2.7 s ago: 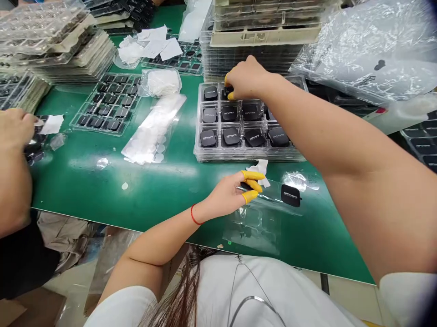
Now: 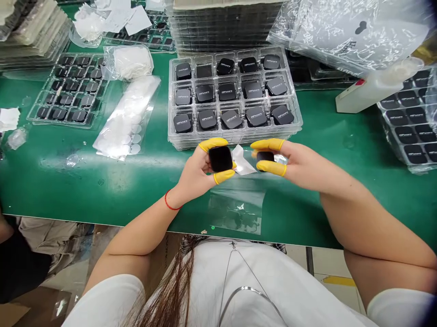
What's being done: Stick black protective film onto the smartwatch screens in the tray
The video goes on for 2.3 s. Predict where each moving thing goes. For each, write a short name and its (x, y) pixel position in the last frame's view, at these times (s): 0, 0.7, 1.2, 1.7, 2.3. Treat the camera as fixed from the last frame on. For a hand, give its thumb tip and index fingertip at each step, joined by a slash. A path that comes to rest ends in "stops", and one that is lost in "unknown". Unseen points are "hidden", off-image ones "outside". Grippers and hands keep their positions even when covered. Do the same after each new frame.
black smartwatch body: (221, 159) (227, 164) (235, 175) stops
black protective film with logo: (265, 157) (283, 165) (239, 168) (235, 174) (235, 174)
clear plastic backing sheet: (244, 183) (245, 208) (259, 204) (253, 198) (252, 198)
left hand: (236, 173)/(226, 146) (240, 179)/(235, 160) (245, 189)/(242, 164) (242, 187)/(241, 162) (242, 187)/(241, 162)
right hand: (255, 163)/(248, 151) (278, 156)/(276, 162) (245, 160)/(244, 158) (238, 168)/(238, 169) (240, 166)/(239, 168)

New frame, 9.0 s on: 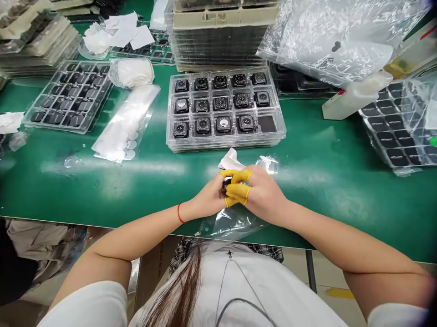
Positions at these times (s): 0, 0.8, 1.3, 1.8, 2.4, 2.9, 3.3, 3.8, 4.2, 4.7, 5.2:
small white wiping cloth: (230, 162) (225, 172) (229, 167) stops
black smartwatch body: (227, 184) (229, 188) (223, 178) (213, 177) (227, 186) (222, 175) (227, 181) (227, 180) (227, 179) (227, 183) (228, 183)
black protective film with logo: hidden hidden hidden hidden hidden (256, 156) (228, 181) (226, 179) (244, 177) (232, 182) (230, 182)
clear plastic backing sheet: (231, 221) (227, 215) (230, 206) (230, 209) (243, 207) (224, 210) (227, 212) stops
left hand: (242, 199)/(239, 174) (233, 196)/(229, 180) (231, 191)/(226, 166) (221, 186)/(207, 159) (232, 192)/(231, 171) (227, 184)/(223, 161) (231, 190)/(231, 168) stops
right hand: (235, 183)/(233, 188) (224, 180)/(219, 185) (245, 163)/(239, 149) (222, 187)/(216, 188) (226, 173)/(228, 172) (248, 150)/(253, 150) (224, 170)/(229, 172) (233, 188)/(238, 191) (240, 169)/(245, 171) (226, 169)/(231, 173) (224, 170)/(229, 173)

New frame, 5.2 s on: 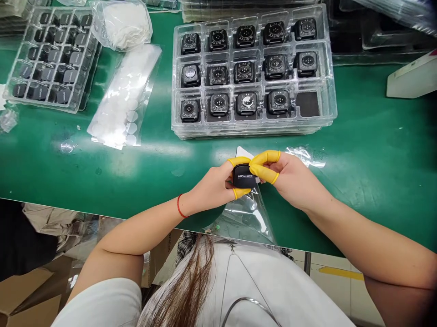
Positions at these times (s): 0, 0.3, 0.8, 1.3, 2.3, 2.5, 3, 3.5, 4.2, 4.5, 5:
small white wiping cloth: (244, 153) (244, 153) (244, 153) (244, 153) (244, 153) (244, 153) (244, 153) (244, 153) (244, 153) (244, 153) (254, 168)
black smartwatch body: (242, 176) (242, 176) (241, 176) (240, 175) hidden hidden (310, 103) stops
black protective film with logo: (244, 176) (244, 176) (243, 176) (240, 175) hidden hidden (310, 103) stops
clear plastic backing sheet: (246, 216) (245, 215) (245, 214) (246, 214) (41, 257) (71, 270) hidden hidden hidden hidden hidden
black smartwatch body: (278, 102) (278, 102) (278, 102) (278, 102) (278, 102) (278, 102) (278, 102) (277, 102) (247, 179) (249, 174) (248, 185)
left hand: (249, 191)/(251, 165) (249, 191)/(251, 164) (249, 190)/(250, 165) (250, 191)/(250, 165) (56, 266)/(50, 266) (68, 272)/(66, 270) (184, 167)/(189, 158) (271, 114)/(280, 91) (262, 193)/(259, 159) (261, 190)/(259, 162) (259, 198)/(257, 179)
right hand: (246, 168)/(250, 171) (244, 168)/(249, 170) (244, 167)/(249, 170) (243, 175)/(243, 161) unknown

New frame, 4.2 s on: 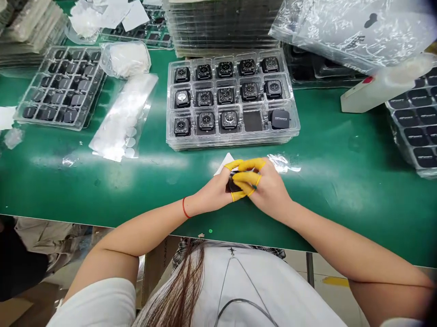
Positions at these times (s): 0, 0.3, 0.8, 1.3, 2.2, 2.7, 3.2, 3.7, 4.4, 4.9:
small white wiping cloth: (225, 163) (225, 163) (238, 173) (240, 178) (271, 156) stops
black smartwatch body: (234, 183) (234, 178) (235, 189) (232, 190) (234, 180) (233, 180) (231, 194) (215, 165) (209, 153) (210, 156)
sheet of black protective films: hidden hidden hidden hidden (423, 108) (363, 113) (289, 119) (242, 195) (246, 187) (244, 187)
left hand: (246, 195)/(243, 166) (244, 192)/(242, 168) (245, 200)/(242, 183) (244, 202)/(247, 180) (244, 193)/(240, 172) (241, 194)/(241, 172) (242, 199)/(243, 176) (231, 172)/(215, 151) (224, 159)/(213, 144) (227, 161)/(214, 144)
right hand: (240, 178)/(234, 181) (261, 160)/(257, 153) (237, 188)/(232, 191) (240, 180)/(236, 186) (400, 139)/(412, 139) unknown

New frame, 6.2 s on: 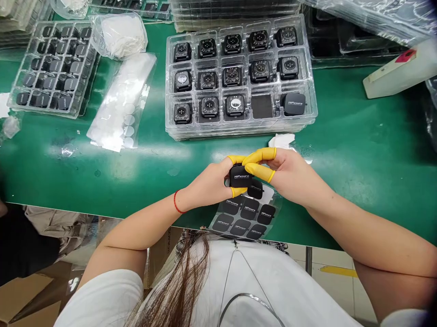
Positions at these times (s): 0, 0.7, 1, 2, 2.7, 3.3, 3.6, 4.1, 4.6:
small white wiping cloth: (281, 142) (281, 142) (281, 142) (281, 142) (281, 142) (237, 158) (250, 140) stops
black smartwatch body: (238, 176) (238, 176) (238, 175) hidden (264, 105) stops
sheet of black protective films: (244, 212) (244, 212) (245, 212) (240, 208) (243, 212) (235, 215) (249, 196) (266, 186) (241, 214)
black protective film with logo: (242, 176) (242, 176) (240, 175) hidden (264, 105) stops
black smartwatch body: (235, 105) (235, 105) (235, 105) (230, 109) (236, 169) (227, 172) (230, 158) (222, 149) (237, 172)
black protective film with logo: hidden hidden hidden hidden hidden hidden (257, 167) (249, 169) (241, 171)
left hand: (246, 189)/(247, 166) (244, 189)/(246, 166) (244, 187)/(247, 164) (236, 172)/(240, 147) (248, 183)/(244, 156) (249, 186)/(244, 162) (244, 175)/(234, 144) (243, 163)/(228, 139) (247, 186)/(247, 157)
right hand: (243, 166)/(242, 168) (244, 165)/(243, 169) (245, 165)/(242, 162) (243, 103)/(243, 101) (306, 149)/(307, 140) (237, 167)/(227, 174) (255, 153)/(249, 146) (275, 149)/(273, 150) (246, 163)/(243, 165)

